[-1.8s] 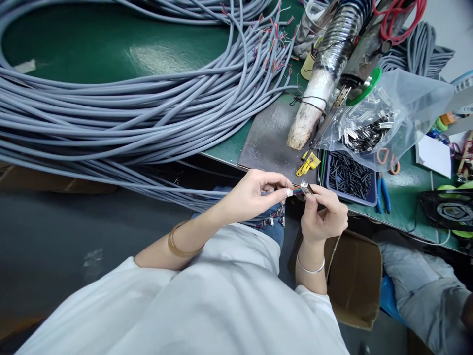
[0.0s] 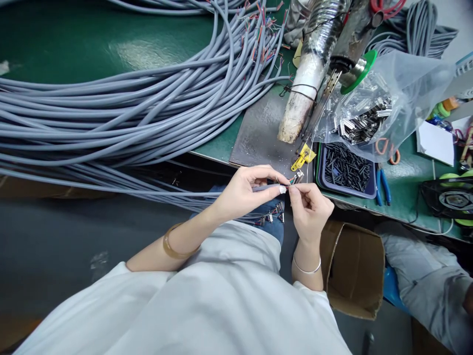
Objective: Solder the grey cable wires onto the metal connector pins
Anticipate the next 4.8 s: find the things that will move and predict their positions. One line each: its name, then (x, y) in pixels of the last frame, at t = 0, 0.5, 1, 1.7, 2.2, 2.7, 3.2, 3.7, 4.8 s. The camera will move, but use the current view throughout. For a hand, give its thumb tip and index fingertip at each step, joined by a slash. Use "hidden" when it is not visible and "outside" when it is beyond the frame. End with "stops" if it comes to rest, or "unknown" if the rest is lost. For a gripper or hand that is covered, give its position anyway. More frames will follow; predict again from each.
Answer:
grey cable with coloured wire ends: (207, 193) (204, 193) (207, 190) (211, 186) (217, 176) (217, 173) (216, 173) (215, 174) (197, 199)
metal pin connector: (298, 176) (299, 179) (294, 182) (290, 167) (295, 156) (296, 153) (295, 153) (294, 154) (290, 201)
left hand: (284, 188)/(289, 186) (289, 194)/(289, 198) (290, 188)/(286, 190) (289, 175)/(281, 175) (290, 163)/(283, 166) (290, 162)/(284, 164) (291, 162)/(284, 164) (288, 163)/(283, 165) (277, 208)/(281, 204)
right hand: (290, 188)/(287, 192) (296, 185)/(294, 171) (298, 190)/(294, 178) (295, 183)/(297, 184) (299, 171)/(299, 172) (299, 168)/(300, 169) stops

